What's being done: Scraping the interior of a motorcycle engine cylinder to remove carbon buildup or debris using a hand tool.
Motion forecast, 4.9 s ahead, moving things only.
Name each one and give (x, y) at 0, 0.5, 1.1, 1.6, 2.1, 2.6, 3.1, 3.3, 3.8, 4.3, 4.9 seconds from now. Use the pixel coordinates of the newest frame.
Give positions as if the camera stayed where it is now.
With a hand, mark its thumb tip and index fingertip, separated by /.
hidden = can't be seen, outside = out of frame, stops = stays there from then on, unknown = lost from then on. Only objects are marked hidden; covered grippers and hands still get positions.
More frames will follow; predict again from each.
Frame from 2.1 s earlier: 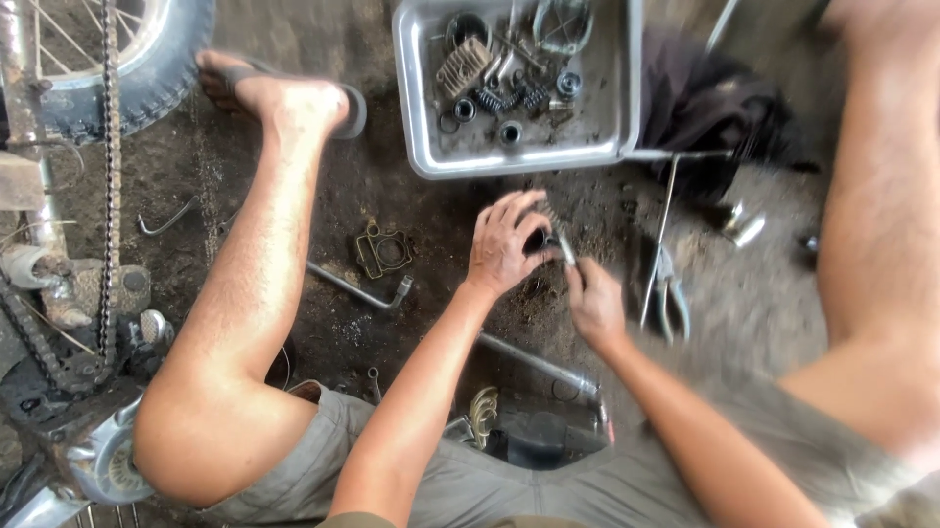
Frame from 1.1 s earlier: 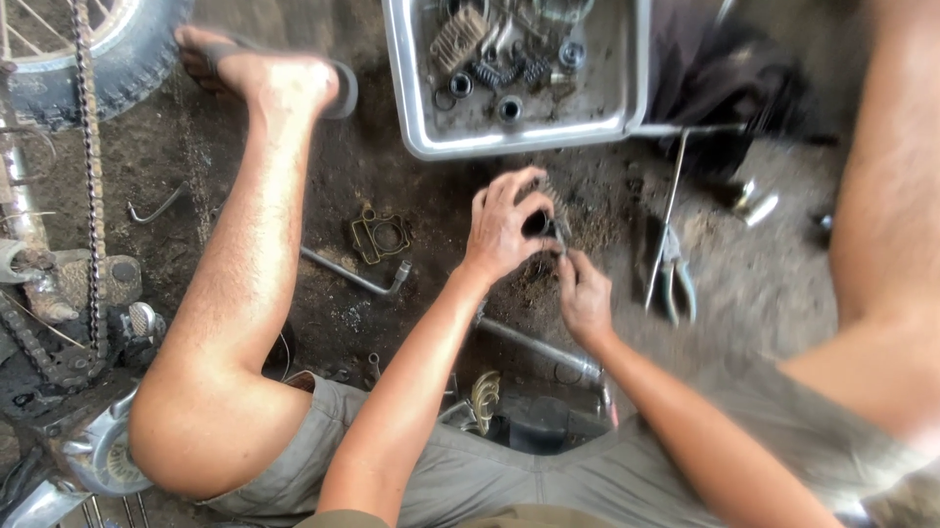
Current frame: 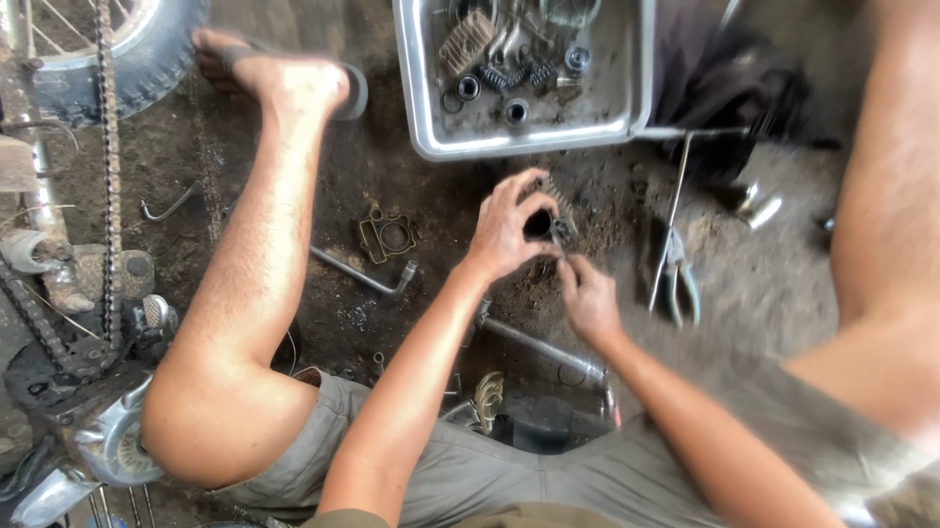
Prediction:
small scraper blade: (562, 251) (564, 252) (561, 253) (562, 253) (561, 249) (558, 255) (558, 253) (576, 243) (564, 248) (569, 242) (618, 213)
left hand: (568, 252)/(557, 212) (571, 255)/(556, 211) (568, 253)/(555, 210) (567, 253)/(556, 211) (566, 249)/(555, 212) (564, 259)/(557, 208) (565, 257)/(555, 212) (572, 245)/(554, 212) (568, 252)/(556, 211) (570, 241)/(547, 200) (573, 261)/(529, 190)
right hand: (557, 265)/(552, 269) (559, 266)/(555, 272) (561, 266)/(551, 273) (560, 265)/(552, 270) (561, 262)/(551, 269) (554, 268)/(547, 275) (556, 270)/(543, 276) (571, 257)/(563, 261) (565, 260)/(556, 266) (562, 255)/(558, 263) (615, 226)/(613, 238)

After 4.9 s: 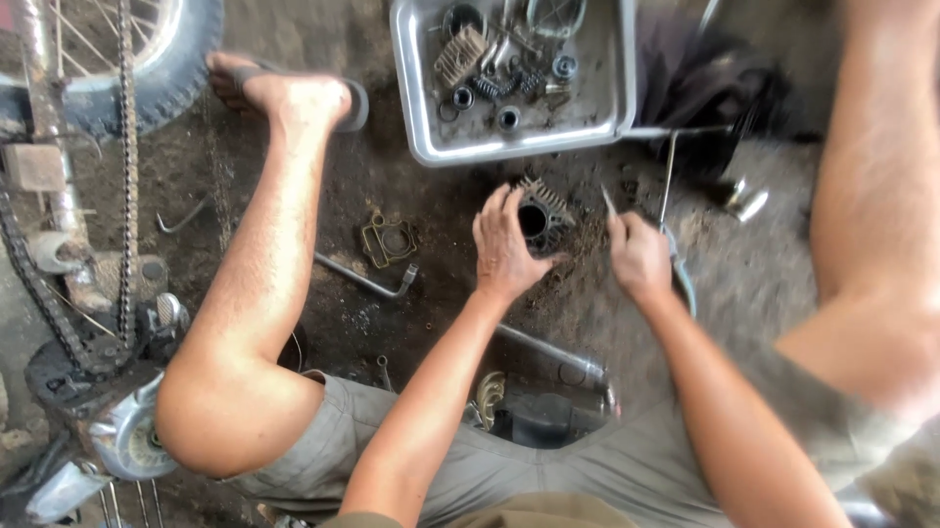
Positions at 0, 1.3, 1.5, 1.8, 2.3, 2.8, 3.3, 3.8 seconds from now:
small scraper blade: (611, 210) (556, 257) (560, 249) (555, 255) (548, 255) (571, 248) (561, 245) (562, 232)
left hand: (568, 257)/(523, 189) (547, 252)/(550, 196) (546, 249)/(550, 196) (544, 252)/(549, 197) (543, 252)/(550, 198) (565, 255)/(528, 194) (563, 243)/(544, 198) (560, 236)/(543, 205)
right hand: (608, 222)/(607, 235) (554, 273)/(561, 283) (559, 267)/(564, 277) (558, 268)/(564, 277) (545, 269)/(555, 280) (572, 265)/(577, 251) (561, 262)/(564, 258) (570, 255)/(570, 248)

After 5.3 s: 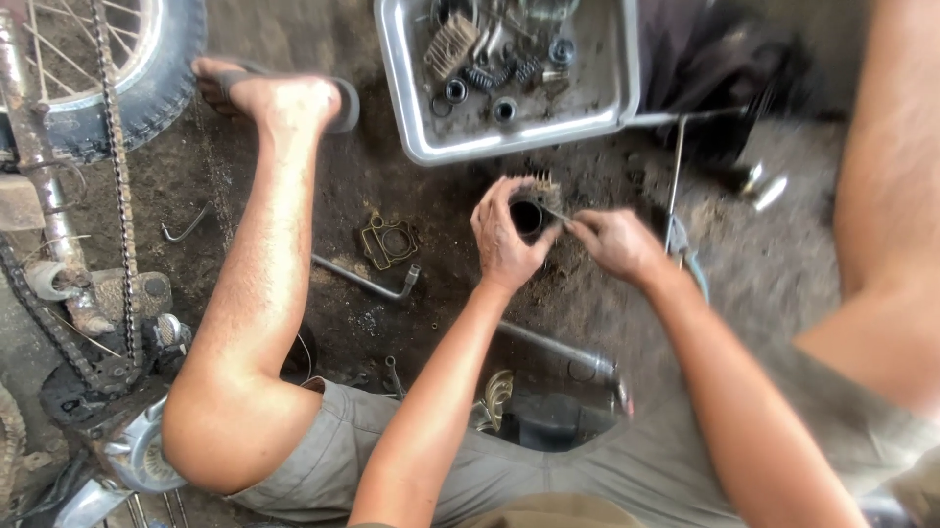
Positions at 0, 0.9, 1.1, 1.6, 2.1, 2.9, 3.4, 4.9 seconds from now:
finned engine cylinder: (530, 211) (533, 222) (534, 231) (536, 228) (532, 217) (518, 220) stops
small scraper blade: (561, 219) (599, 229) (583, 253) (610, 243) (601, 270) stops
T-handle socket wrench: (676, 179) (676, 179) (676, 179) (676, 179) (676, 184) (591, 248) (591, 248) (583, 250)
left hand: (562, 227)/(521, 186) (560, 251)/(499, 193) (556, 275)/(504, 200) (549, 254)/(523, 196) (549, 244)/(540, 214) (539, 246)/(497, 191) stops
right hand: (569, 239)/(569, 240) (599, 239)/(597, 260) (580, 251)/(582, 263) (599, 254)/(607, 267) (661, 216)/(678, 210) (624, 290)/(623, 270) (624, 283)/(617, 259) (619, 289)/(614, 267)

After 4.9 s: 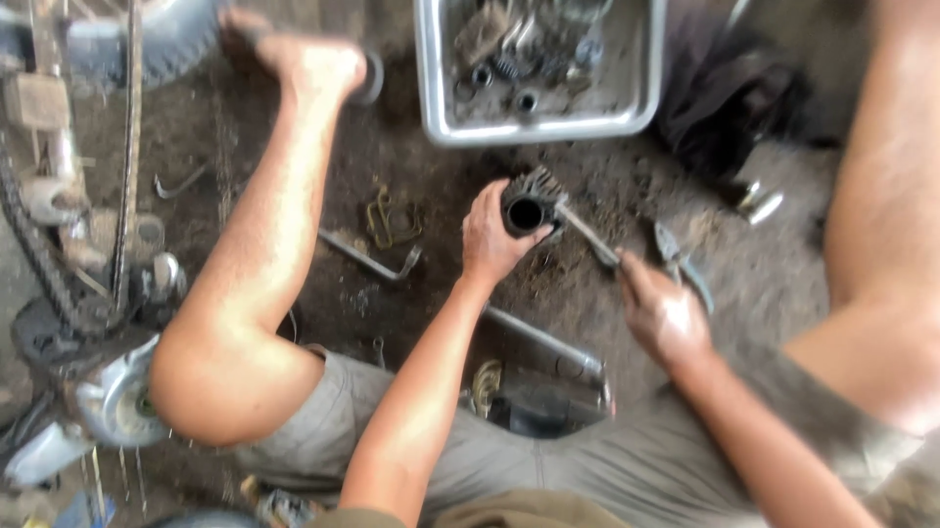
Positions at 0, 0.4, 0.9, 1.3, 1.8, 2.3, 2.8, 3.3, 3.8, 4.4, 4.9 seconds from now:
T-handle socket wrench: (590, 238) (589, 237) (587, 237) (587, 238) (590, 241) (589, 243) (592, 242) (589, 240) (593, 238) (618, 233) (593, 228)
left hand: (549, 234)/(507, 181) (549, 233)/(508, 182) (548, 237)/(507, 184) (550, 236)/(508, 186) (552, 236)/(506, 194) (552, 240)/(505, 200) (555, 238)/(506, 198) (555, 241)/(506, 200) (555, 238)/(506, 198) (561, 251)/(527, 195) (556, 243)/(508, 172)
right hand: (621, 279)/(619, 257) (621, 279)/(620, 259) (621, 283)/(620, 261) (623, 285)/(620, 263) (622, 286)/(621, 265) (624, 286)/(621, 266) (625, 287)/(622, 263) (620, 284)/(618, 266) (620, 281)/(620, 259) (637, 279)/(640, 262) (617, 270)/(619, 251)

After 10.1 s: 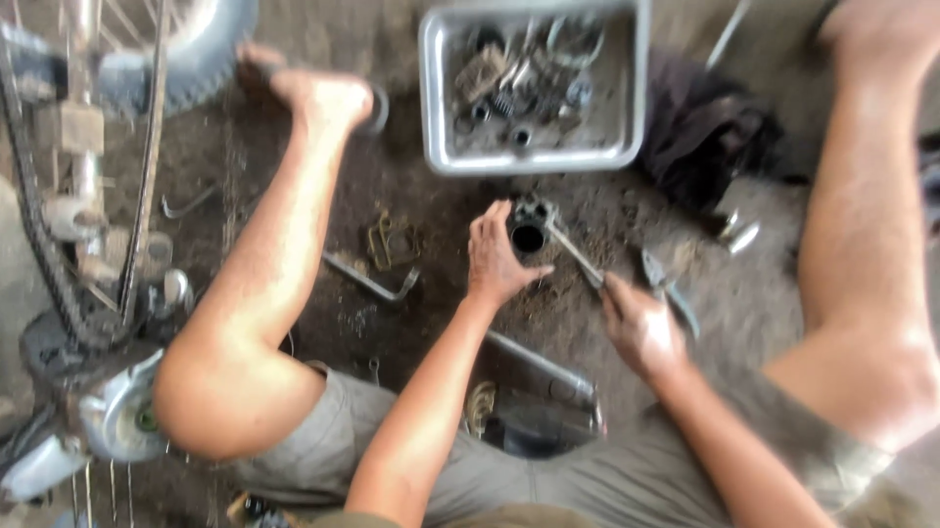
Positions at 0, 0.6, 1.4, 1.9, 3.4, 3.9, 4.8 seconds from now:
small scraper blade: (592, 279) (592, 279) (592, 279) (599, 254) (555, 249) (559, 229) (559, 241)
T-handle socket wrench: (577, 255) (578, 251) (645, 224) stops
left hand: (548, 274)/(509, 204) (543, 273)/(517, 198) (568, 268)/(542, 197) (551, 266)/(546, 206) (564, 259)/(550, 205) (565, 236)/(544, 215) (566, 248)/(546, 213)
right hand: (603, 298)/(603, 281) (602, 294)/(603, 278) (608, 276)/(628, 260) (591, 265)/(593, 262) (565, 269)/(571, 287) (567, 249)/(572, 272) (568, 264)/(576, 281)

